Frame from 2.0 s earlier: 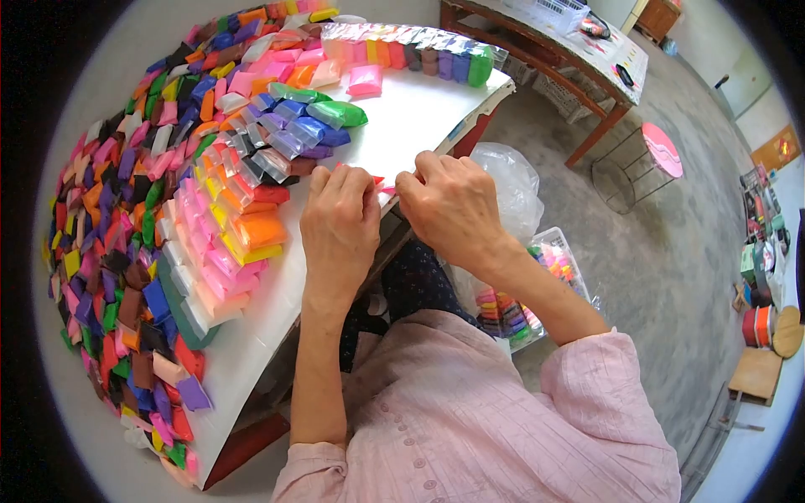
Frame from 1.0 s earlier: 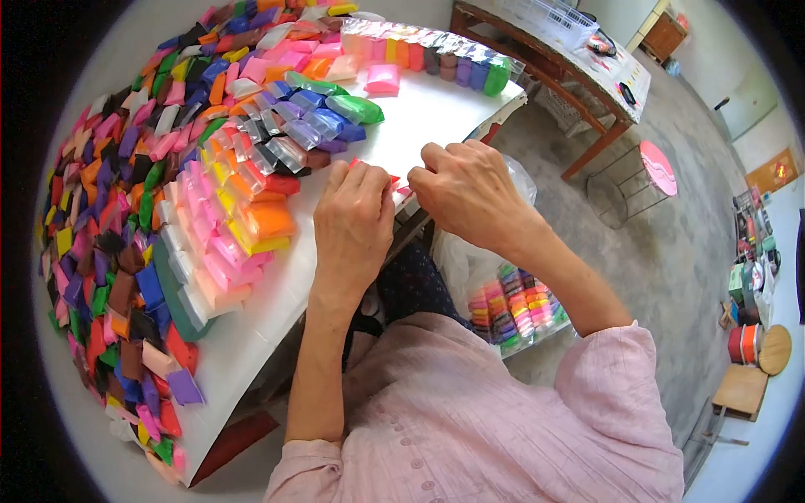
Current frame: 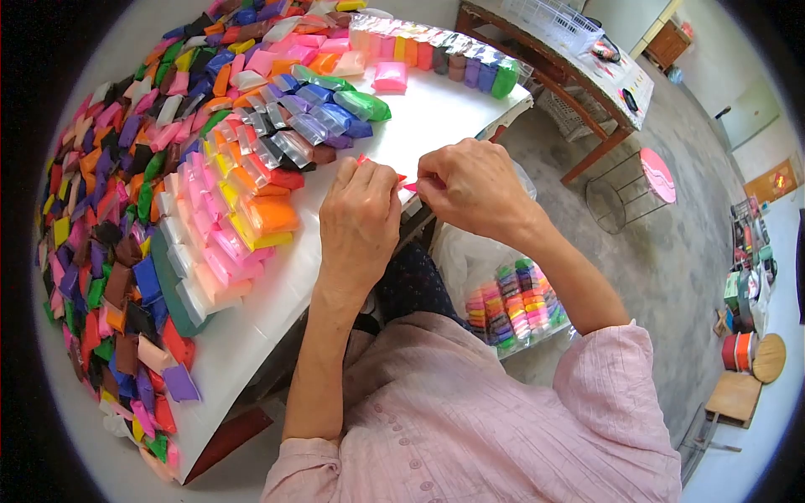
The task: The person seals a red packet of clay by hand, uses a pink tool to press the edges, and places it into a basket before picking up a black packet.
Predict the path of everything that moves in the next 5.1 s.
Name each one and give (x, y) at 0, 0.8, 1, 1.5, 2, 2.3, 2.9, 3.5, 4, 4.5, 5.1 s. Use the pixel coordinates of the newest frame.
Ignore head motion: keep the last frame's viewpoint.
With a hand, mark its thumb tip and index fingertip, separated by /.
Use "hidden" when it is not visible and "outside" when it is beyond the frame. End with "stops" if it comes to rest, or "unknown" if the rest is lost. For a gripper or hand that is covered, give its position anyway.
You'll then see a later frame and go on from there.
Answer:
pink plastic sculpting tool: (410, 187) (412, 188) (407, 190) (404, 189) (405, 195) (413, 189) (407, 193) (427, 191) (405, 186) stops

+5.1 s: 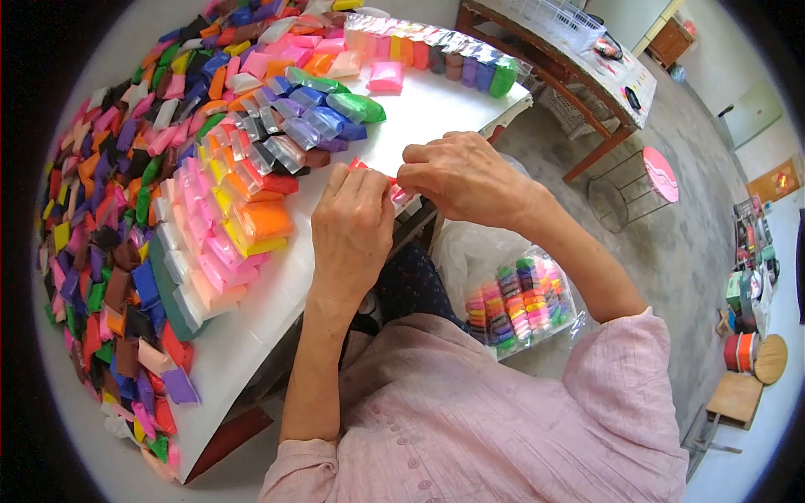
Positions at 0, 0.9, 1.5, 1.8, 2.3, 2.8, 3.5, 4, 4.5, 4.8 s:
pink plastic sculpting tool: (398, 191) (397, 188) (410, 198) (398, 188) (410, 219) (408, 217) (417, 208) (406, 213) (422, 219) (411, 224)
right hand: (417, 189)/(417, 185) (423, 186)/(419, 182) (427, 199)/(428, 195) (417, 190)/(419, 186) (428, 222)/(422, 209) (420, 219)/(399, 197) (430, 208)/(415, 193) (417, 217)/(403, 196) (413, 221)/(401, 194) (409, 214)/(398, 196)

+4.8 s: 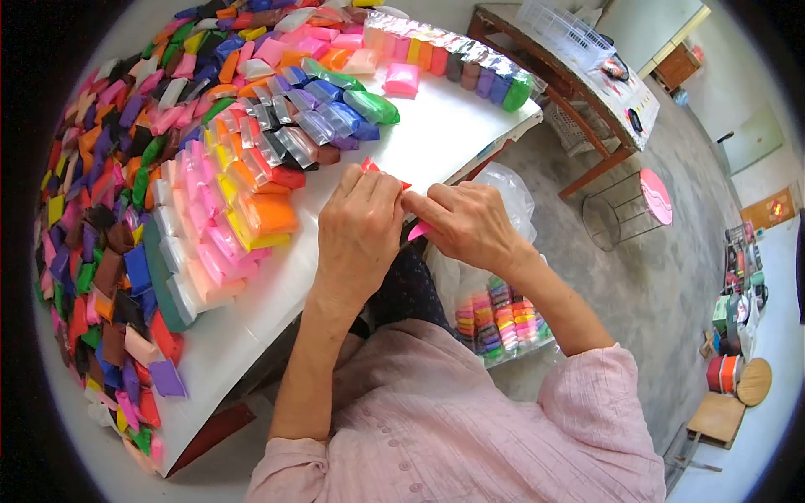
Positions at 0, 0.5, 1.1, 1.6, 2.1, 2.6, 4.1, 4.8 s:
pink plastic sculpting tool: (419, 230) (435, 231) (437, 234) (429, 227) (429, 223) (436, 233) (442, 205) (435, 203)
right hand: (417, 220)/(409, 202) (431, 229)/(420, 202) (426, 235)/(414, 216) (422, 216)/(407, 199) (420, 220)/(409, 197) (435, 227)/(417, 208) (413, 198)/(412, 201) (415, 199)/(415, 206)

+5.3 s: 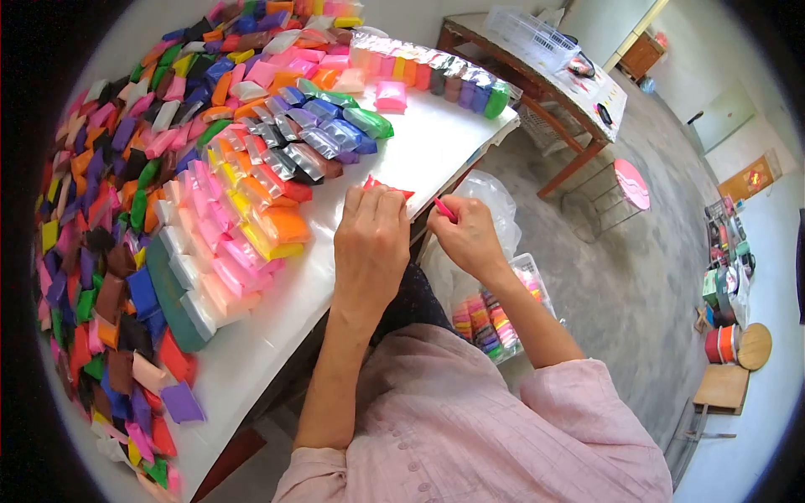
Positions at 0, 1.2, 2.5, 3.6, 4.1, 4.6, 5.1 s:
red clay packet: (390, 191) (394, 193) (417, 264) (458, 311) (458, 324) (444, 334) (440, 327)
pink plastic sculpting tool: (445, 210) (464, 169) (425, 140) stops
left hand: (401, 208)/(400, 203) (399, 210)/(397, 204) (390, 238)/(394, 244) (427, 296)/(433, 313) (442, 302)/(446, 308) (444, 310)/(445, 311) (447, 314)/(447, 314)
right hand: (430, 214)/(434, 220) (444, 169)/(453, 180) (410, 266)/(410, 247) (455, 306)/(453, 301) (460, 303)/(457, 301) (468, 302)/(468, 294) (461, 313)/(468, 307)

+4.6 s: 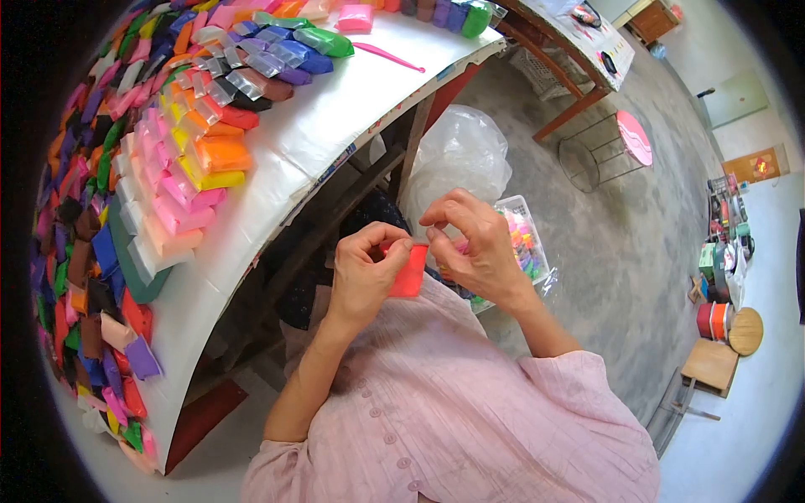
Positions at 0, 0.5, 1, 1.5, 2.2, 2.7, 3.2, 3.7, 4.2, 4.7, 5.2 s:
red clay packet: (406, 270) (399, 261) (390, 266) (380, 269) (390, 226) (382, 227) (334, 214) (285, 150) (240, 141) (229, 139) (236, 141)
left hand: (406, 242)/(409, 244) (407, 246)/(407, 246) (379, 241)/(380, 246) (368, 240)/(368, 246) (355, 226)/(374, 238) (376, 244)/(380, 253) (332, 235)/(345, 232) (247, 220)/(244, 195) (208, 208)/(198, 171) (232, 203)/(219, 155) (263, 228)/(256, 194)
right hand: (433, 232)/(432, 223) (424, 245)/(432, 238) (444, 222)/(450, 228) (399, 206)/(410, 216) (397, 238)/(395, 255) (372, 219)/(371, 214) (333, 225)/(339, 209) (288, 166)/(298, 147) (266, 157)/(257, 131) (267, 165)/(252, 128) (264, 165)/(250, 122)

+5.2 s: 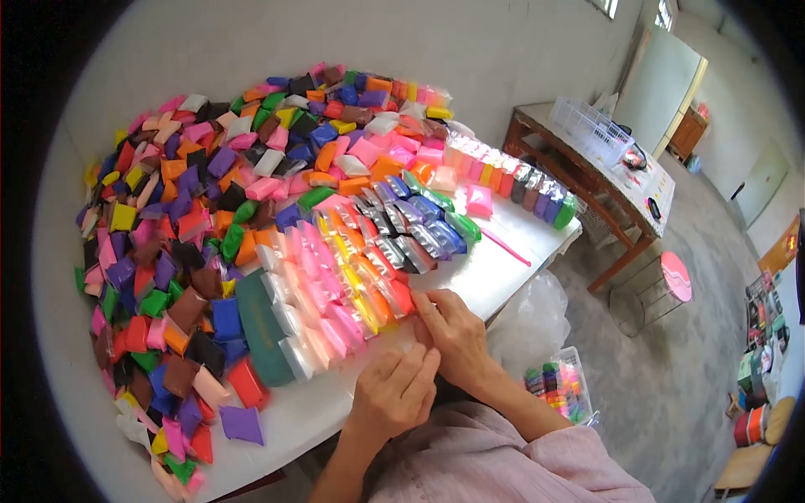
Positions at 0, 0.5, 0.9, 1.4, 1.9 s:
left hand: (424, 373)/(432, 351) (430, 370)/(425, 367) (430, 366)/(423, 366) stops
right hand: (419, 322)/(418, 289) (480, 243)/(476, 222) (425, 156)/(425, 148) (407, 150)/(410, 150) (300, 165)/(293, 155)

